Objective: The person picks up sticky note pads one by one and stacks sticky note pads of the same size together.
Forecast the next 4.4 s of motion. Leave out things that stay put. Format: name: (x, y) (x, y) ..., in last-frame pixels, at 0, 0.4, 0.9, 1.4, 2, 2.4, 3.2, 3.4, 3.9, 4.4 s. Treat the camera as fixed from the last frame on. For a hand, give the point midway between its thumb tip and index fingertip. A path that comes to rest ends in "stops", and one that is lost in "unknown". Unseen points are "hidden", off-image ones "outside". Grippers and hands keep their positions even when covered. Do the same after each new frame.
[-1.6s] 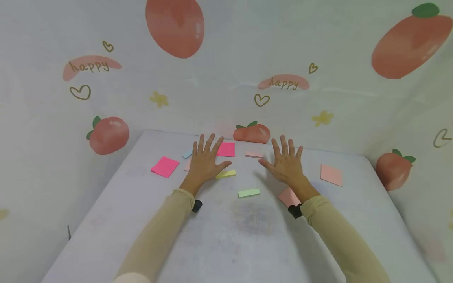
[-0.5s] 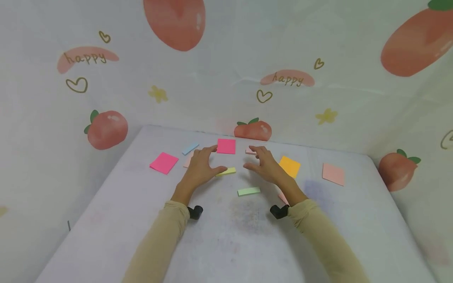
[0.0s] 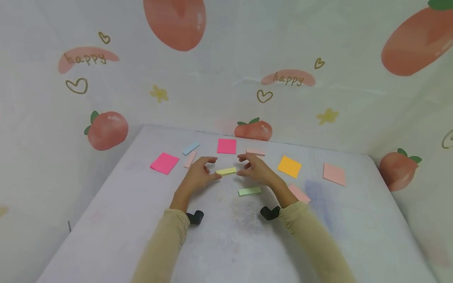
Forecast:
narrow yellow sticky note pad: (226, 171) (226, 171) (226, 171) (227, 172) (229, 169) (231, 167) (234, 166) (236, 168) (241, 167) (244, 168)
left hand: (216, 168) (216, 170) (216, 171) (217, 173) (222, 168) (224, 170) (225, 168) (226, 167) (231, 165) (234, 167)
right hand: (235, 166) (232, 170) (230, 172) (229, 175) (231, 174) (233, 172) (236, 171) (238, 171) (243, 169) (247, 171)

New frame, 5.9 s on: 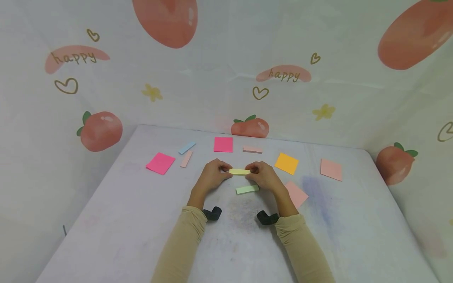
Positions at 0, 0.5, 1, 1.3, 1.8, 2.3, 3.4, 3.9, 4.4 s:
narrow green sticky note pad: (247, 189) (247, 189) (247, 189) (247, 189) (247, 189) (247, 190) (246, 178) (245, 173) (245, 169)
right hand: (245, 173) (247, 173) (248, 180) (249, 182) (248, 186) (248, 192) (247, 181) (246, 177) (248, 175)

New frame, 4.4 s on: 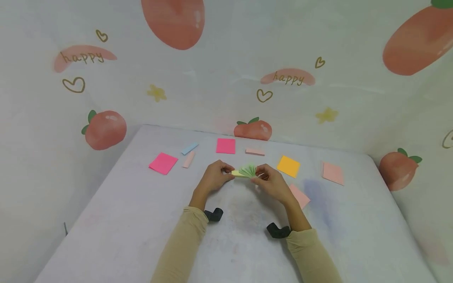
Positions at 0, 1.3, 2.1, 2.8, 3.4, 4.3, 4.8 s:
right hand: (250, 177) (243, 172) (242, 174) (244, 174) (243, 175) (241, 159) (245, 153)

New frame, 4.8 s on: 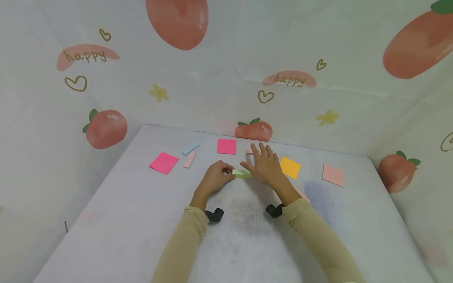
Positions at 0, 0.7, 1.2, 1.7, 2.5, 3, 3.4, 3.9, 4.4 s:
right hand: (246, 154) (252, 151) (252, 152) (252, 155) (255, 155) (256, 157) (254, 155) stops

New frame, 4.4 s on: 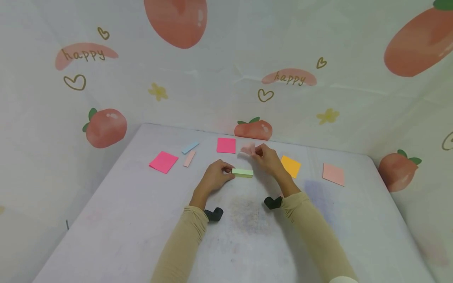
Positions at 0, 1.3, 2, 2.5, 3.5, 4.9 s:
narrow pale pink sticky note pad: (250, 150) (248, 160) (243, 166) (242, 169) stops
right hand: (252, 154) (247, 163) (243, 168) (241, 170) (242, 173) (243, 175)

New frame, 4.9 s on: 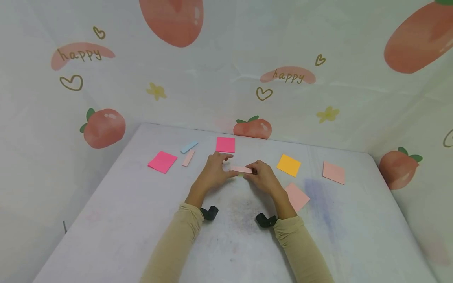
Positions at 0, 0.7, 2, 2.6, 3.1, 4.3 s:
left hand: (233, 165) (232, 151) (208, 142) (194, 138) (187, 141) (183, 148)

